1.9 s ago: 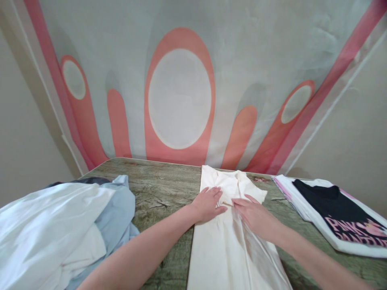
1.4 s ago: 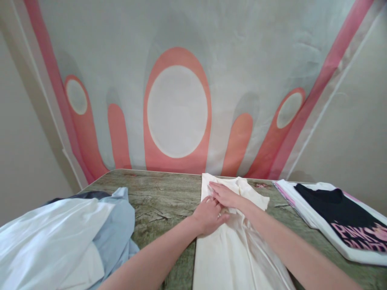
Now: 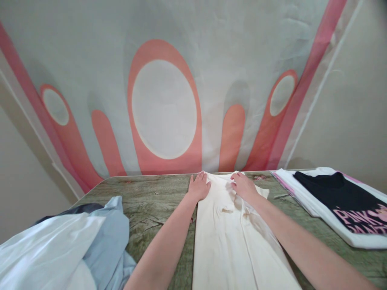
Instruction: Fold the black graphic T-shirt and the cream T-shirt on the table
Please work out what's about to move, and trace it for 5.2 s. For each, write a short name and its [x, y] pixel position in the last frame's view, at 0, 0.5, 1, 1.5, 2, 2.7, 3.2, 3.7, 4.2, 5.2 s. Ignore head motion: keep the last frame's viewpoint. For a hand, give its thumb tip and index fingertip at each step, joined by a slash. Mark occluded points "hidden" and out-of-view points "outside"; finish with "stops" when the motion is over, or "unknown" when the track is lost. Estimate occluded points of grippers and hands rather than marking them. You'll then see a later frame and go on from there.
cream T-shirt: [235, 232] [235, 238] [238, 250] [240, 254] [242, 264] [238, 254] [233, 238] stops
left hand: [209, 182]/[206, 174] [213, 193]/[211, 183] [217, 210]/[212, 196] [217, 211]/[215, 197] unknown
right hand: [234, 182]/[232, 180] [229, 189]/[222, 184] [232, 218]/[223, 215] [236, 221]/[228, 220] [233, 238]/[226, 242] [251, 224]/[246, 220] [263, 193]/[264, 190] [264, 186]/[265, 184] [266, 188]/[265, 182] [237, 184]/[233, 182]

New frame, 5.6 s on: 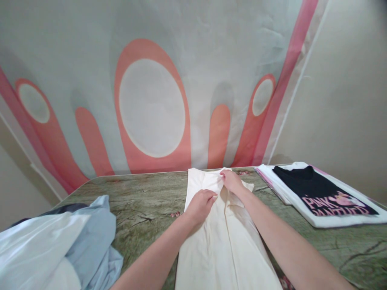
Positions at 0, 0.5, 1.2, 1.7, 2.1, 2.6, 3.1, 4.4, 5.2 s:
left hand: [216, 198]/[220, 199] [211, 193]/[216, 194] [207, 190]/[211, 190] [206, 195]/[210, 190] [209, 198]/[212, 197] [217, 204]/[222, 199] [218, 206]/[220, 197] [208, 200]/[204, 188] [208, 200]/[203, 187]
right hand: [225, 177]/[220, 174] [224, 176]/[219, 172] [223, 184]/[215, 178] [223, 184]/[218, 184] [225, 181]/[219, 180] [226, 178]/[220, 177] [227, 179]/[220, 178] [207, 191]/[208, 182] [233, 178]/[235, 176]

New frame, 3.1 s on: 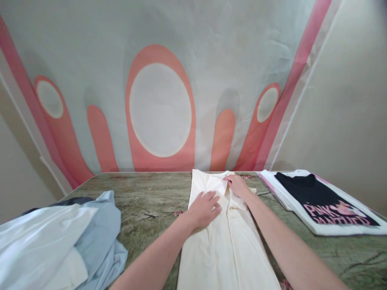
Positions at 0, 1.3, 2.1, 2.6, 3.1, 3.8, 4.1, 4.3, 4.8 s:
left hand: [220, 208]/[222, 198] [210, 201]/[206, 189] [210, 201]/[205, 189] [210, 200]/[206, 189] [210, 201]/[205, 189] [210, 200]/[203, 188] [210, 201]/[203, 188] [211, 201]/[203, 188] [211, 201]/[198, 188]
right hand: [229, 181]/[223, 180] [209, 192]/[211, 183] [235, 181]/[237, 180] [237, 178]/[233, 175] [225, 183]/[218, 183] [206, 180]/[202, 178] [202, 179]/[200, 179] [196, 179]/[194, 179] [190, 184]/[190, 179]

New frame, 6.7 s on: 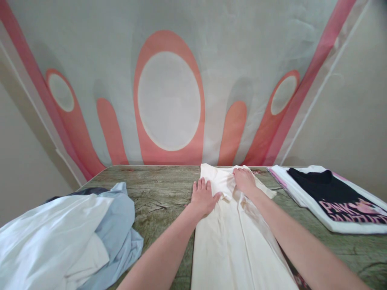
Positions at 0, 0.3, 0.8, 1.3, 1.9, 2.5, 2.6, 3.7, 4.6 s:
cream T-shirt: [233, 229] [233, 228] [235, 232] [235, 234] [235, 236] [235, 236] [235, 237] [235, 232] [233, 227]
left hand: [220, 192]/[209, 182] [221, 193]/[209, 181] [215, 191]/[210, 182] [217, 191]/[216, 191] [217, 193]/[215, 189] [217, 193]/[216, 189] [217, 193]/[216, 189] [214, 188]/[215, 183] [222, 199]/[224, 191]
right hand: [236, 174]/[235, 175] [235, 175]/[233, 174] [228, 212]/[219, 213] [234, 224]/[221, 224] [237, 227]/[229, 232] [235, 219]/[230, 224] [234, 221]/[229, 226] [239, 216]/[230, 219] [234, 174]/[235, 176]

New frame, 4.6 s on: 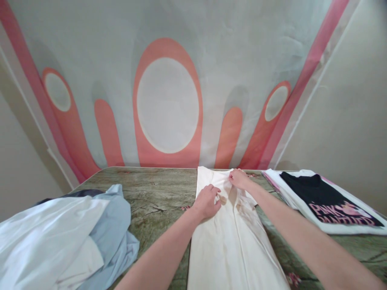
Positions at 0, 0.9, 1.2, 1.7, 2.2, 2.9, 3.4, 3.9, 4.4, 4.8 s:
left hand: [218, 202]/[221, 194] [221, 199]/[222, 200] [220, 196]/[220, 197] [220, 195]/[219, 196] [221, 197]/[219, 197] [225, 203]/[223, 201] [226, 204]/[224, 202] [221, 199]/[221, 199] [219, 197]/[219, 198] [222, 197]/[221, 198]
right hand: [230, 177]/[231, 179] [229, 176]/[230, 176] [236, 190]/[229, 186] [228, 189]/[226, 189] [229, 179]/[229, 181] [232, 178]/[228, 178] [240, 187]/[233, 190] [240, 185]/[231, 185] [240, 190]/[231, 186] [238, 183]/[231, 183]

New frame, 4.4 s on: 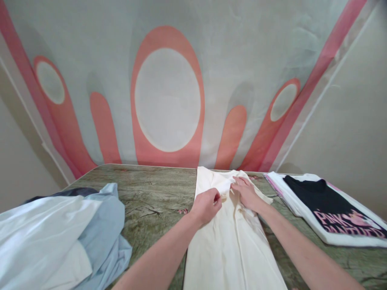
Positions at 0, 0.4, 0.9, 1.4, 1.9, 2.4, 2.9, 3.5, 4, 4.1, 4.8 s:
cream T-shirt: [227, 230] [226, 229] [226, 229] [228, 233] [228, 229] [227, 227] [225, 223] stops
left hand: [219, 201]/[219, 202] [222, 202]/[221, 202] [230, 211]/[232, 198] [231, 214]/[233, 202] [231, 213]/[231, 200] [217, 197]/[215, 191] [215, 194]/[214, 188] [204, 169]/[201, 168] [202, 169]/[198, 170] [202, 169]/[198, 168] [210, 180]/[211, 174]
right hand: [240, 194]/[231, 189] [239, 186]/[231, 185] [243, 182]/[234, 183] unknown

